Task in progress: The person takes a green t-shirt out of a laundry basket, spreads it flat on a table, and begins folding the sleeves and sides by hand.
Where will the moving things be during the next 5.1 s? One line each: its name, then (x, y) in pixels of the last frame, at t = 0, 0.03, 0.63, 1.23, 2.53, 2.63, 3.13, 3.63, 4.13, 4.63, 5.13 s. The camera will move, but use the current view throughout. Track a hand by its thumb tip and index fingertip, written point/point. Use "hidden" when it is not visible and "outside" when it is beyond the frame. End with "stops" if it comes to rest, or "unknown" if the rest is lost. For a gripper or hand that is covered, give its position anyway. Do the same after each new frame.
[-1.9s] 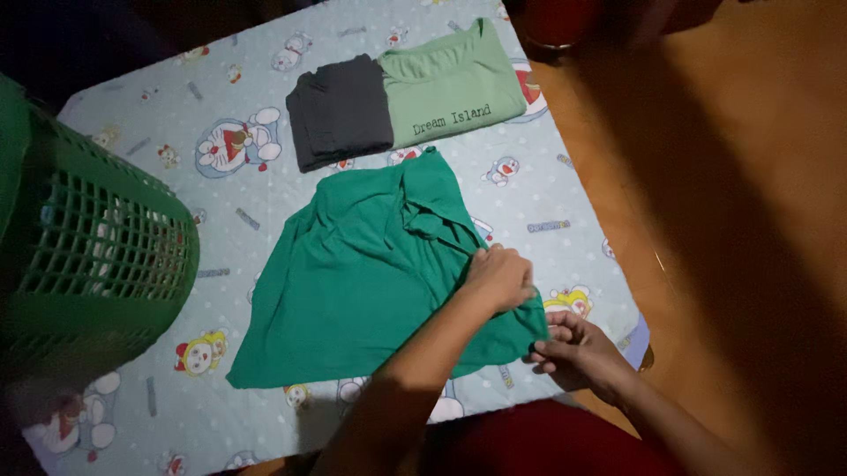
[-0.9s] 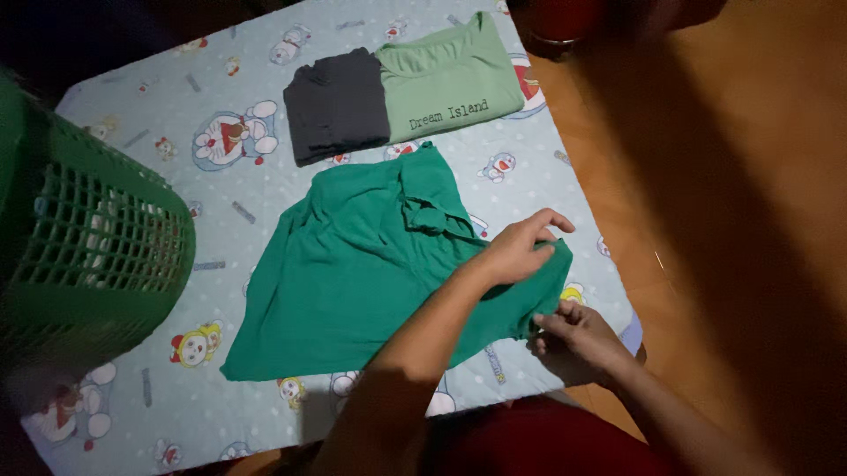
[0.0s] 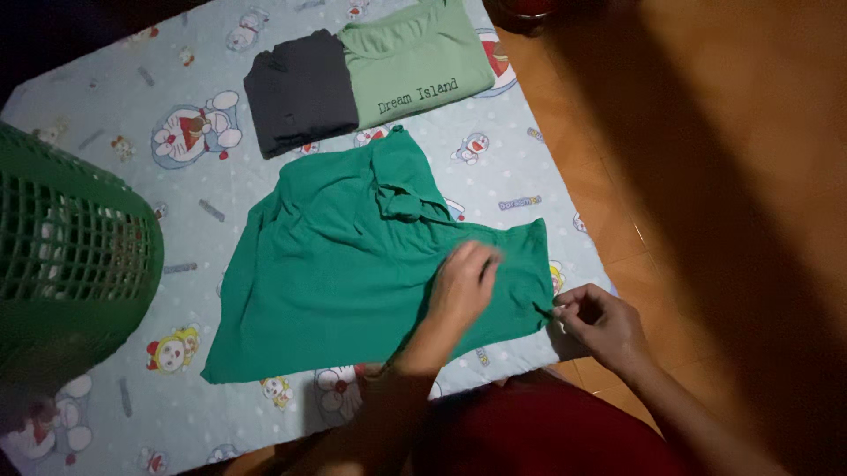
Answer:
dark green t-shirt: (357, 267) (357, 268) (364, 264) (360, 271) (359, 266) (362, 265) (365, 268) (368, 271) (368, 269) (375, 274) (375, 272)
left hand: (492, 266)/(495, 257) (486, 276)/(488, 267) (447, 352)/(443, 341) (458, 347)/(444, 346) (492, 267)/(492, 263) (509, 244)/(508, 235) (548, 249)/(537, 248) (538, 244)/(535, 244) (560, 263)/(546, 251) (587, 232)/(581, 228) (531, 256)/(538, 245)
right hand: (560, 311)/(561, 304) (558, 311)/(559, 306) (543, 309)/(543, 293) (486, 347)/(475, 297) (550, 323)/(574, 320) (550, 326)/(573, 330) (552, 325)/(566, 333) (553, 332)/(568, 341) (554, 332)/(569, 338) (579, 331)/(582, 324) (576, 314)/(573, 307)

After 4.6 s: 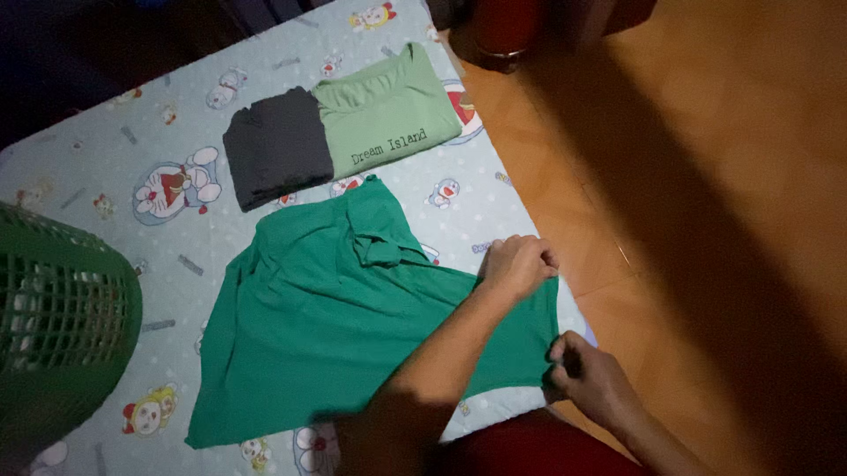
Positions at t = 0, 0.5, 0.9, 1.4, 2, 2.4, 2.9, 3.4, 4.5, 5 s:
dark green t-shirt: (349, 320) (349, 318) (342, 314) (323, 319) (326, 331) (318, 340) (320, 335) (326, 332) (317, 338) (317, 338)
left hand: (555, 270)/(550, 266) (499, 298)/(505, 286) (482, 353)/(464, 306) (432, 374)/(421, 328) (251, 428)/(229, 400) (171, 441)/(142, 434) (184, 437)/(161, 440) (194, 433)/(178, 414) (125, 419)/(155, 407) (143, 447)/(116, 448)
right hand: (553, 370)/(556, 363) (549, 353)/(546, 346) (516, 363)/(502, 346) (467, 379)/(452, 353) (378, 472)/(348, 413) (363, 429)/(354, 407) (388, 431)/(374, 413) (381, 426)/(374, 409) (371, 446)/(352, 408) (390, 433)/(379, 408)

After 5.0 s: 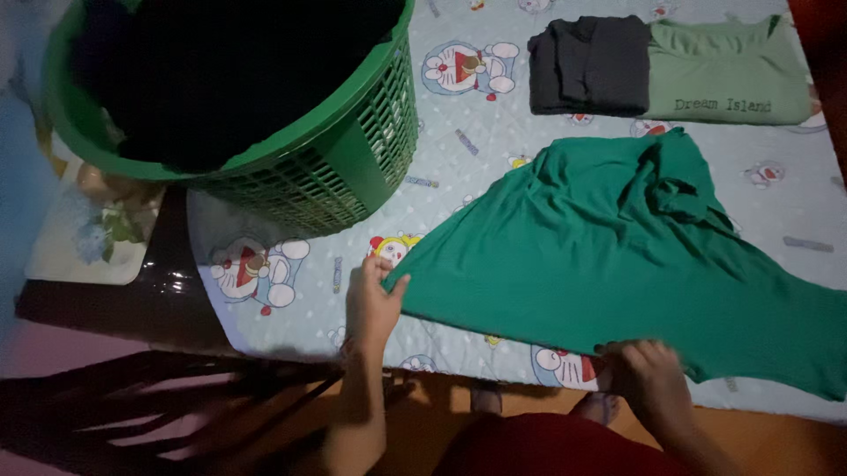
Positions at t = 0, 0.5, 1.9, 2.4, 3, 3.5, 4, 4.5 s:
dark green t-shirt: (619, 259) (615, 272) (570, 269) (587, 273) (610, 283) (639, 277) (600, 290) (610, 276)
left hand: (406, 279)/(385, 269) (399, 290)/(400, 270) (691, 397)/(717, 348) (721, 390)/(760, 380) (795, 439)/(815, 404) outside (676, 254)/(678, 243) (658, 197)/(651, 186)
right hand: (616, 381)/(614, 353) (598, 379)/(598, 362) (829, 335)/outside outside outside (828, 333)/(829, 324) (803, 340)/(806, 333) (782, 319)/(785, 314)

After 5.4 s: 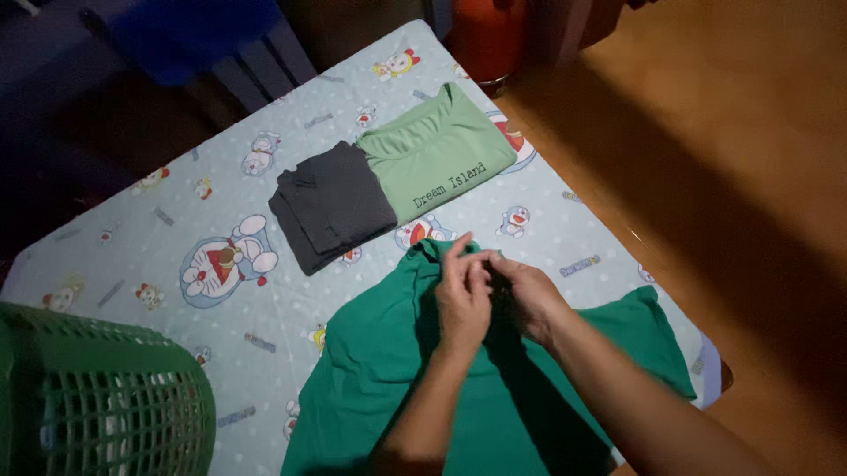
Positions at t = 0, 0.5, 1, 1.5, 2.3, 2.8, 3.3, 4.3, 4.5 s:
dark green t-shirt: (457, 383) (460, 377) (462, 377) (465, 376) (461, 367) (457, 350) (461, 348) (466, 364) (472, 373)
left hand: (478, 263)/(470, 236) (436, 243)/(440, 233) (470, 269)/(453, 261) (484, 254)/(469, 278) (460, 209)/(448, 196) (455, 156)/(441, 155) (460, 168)/(455, 157) (619, 475)/(605, 432) (602, 475)/(606, 449)
right hand: (497, 256)/(478, 266) (527, 241)/(502, 251) (521, 246)/(534, 247) (518, 243)/(525, 244) (527, 231)/(533, 226) (542, 192)/(546, 199) (548, 203)/(550, 190) (646, 322)/(666, 311) (653, 319)/(671, 312)

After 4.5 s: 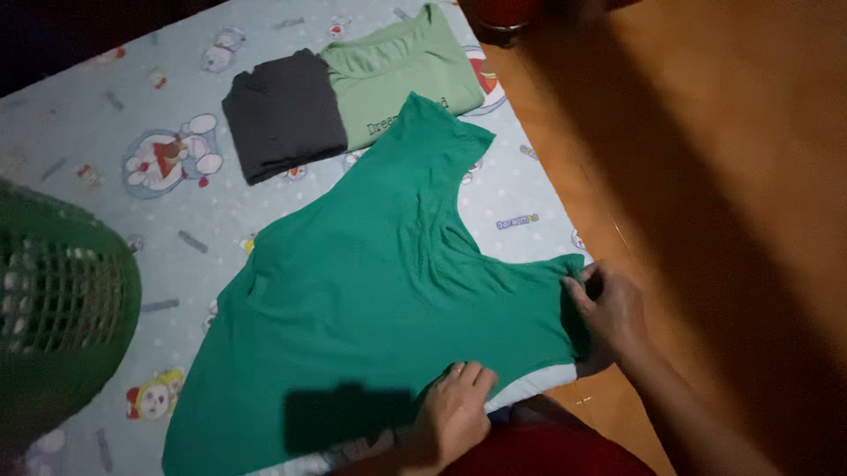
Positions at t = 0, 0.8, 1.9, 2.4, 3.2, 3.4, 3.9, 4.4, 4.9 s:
dark green t-shirt: (381, 304) (393, 313) (382, 320) (369, 324) (354, 326) (349, 325) (363, 324) (361, 348) (377, 355)
left hand: (475, 410)/(486, 390) (501, 432)/(506, 399) (465, 386)/(454, 336) (286, 343)/(289, 330) (256, 285)/(243, 283) (248, 284)/(239, 283) (236, 286)/(236, 288) (212, 338)/(206, 335) (254, 426)/(240, 417)
right hand: (567, 283)/(587, 279) (602, 318)/(586, 290) (494, 341)/(512, 282) (373, 367)/(378, 310) (347, 228)/(333, 203) (331, 212)/(318, 198) (362, 209)/(363, 206) (404, 272)/(397, 252) (458, 332)/(452, 317)

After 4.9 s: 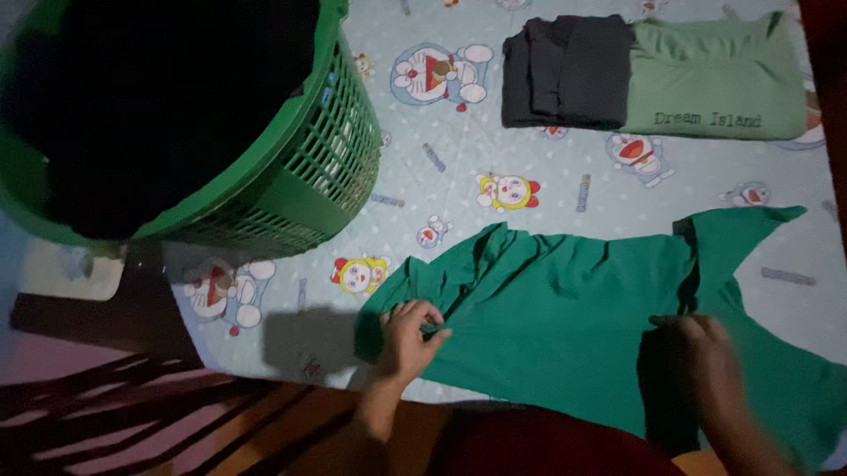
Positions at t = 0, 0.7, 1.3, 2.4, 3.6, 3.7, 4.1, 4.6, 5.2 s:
dark green t-shirt: (582, 328) (585, 322) (584, 319) (587, 319) (586, 328) (584, 325) (605, 314) (619, 312) (621, 289)
left hand: (442, 332)/(436, 319) (499, 283)/(481, 263) (406, 233)/(403, 239) (498, 308)/(497, 298) (497, 298)/(494, 291) (494, 289)/(492, 283) (462, 224)/(457, 218) (478, 200)/(465, 188) (471, 173)/(466, 167)
right hand: (673, 348)/(666, 329) (645, 318)/(644, 305) (645, 321)/(644, 311) (665, 330)/(664, 311) (711, 232)/(706, 229) (708, 223)/(708, 222) outside outside outside

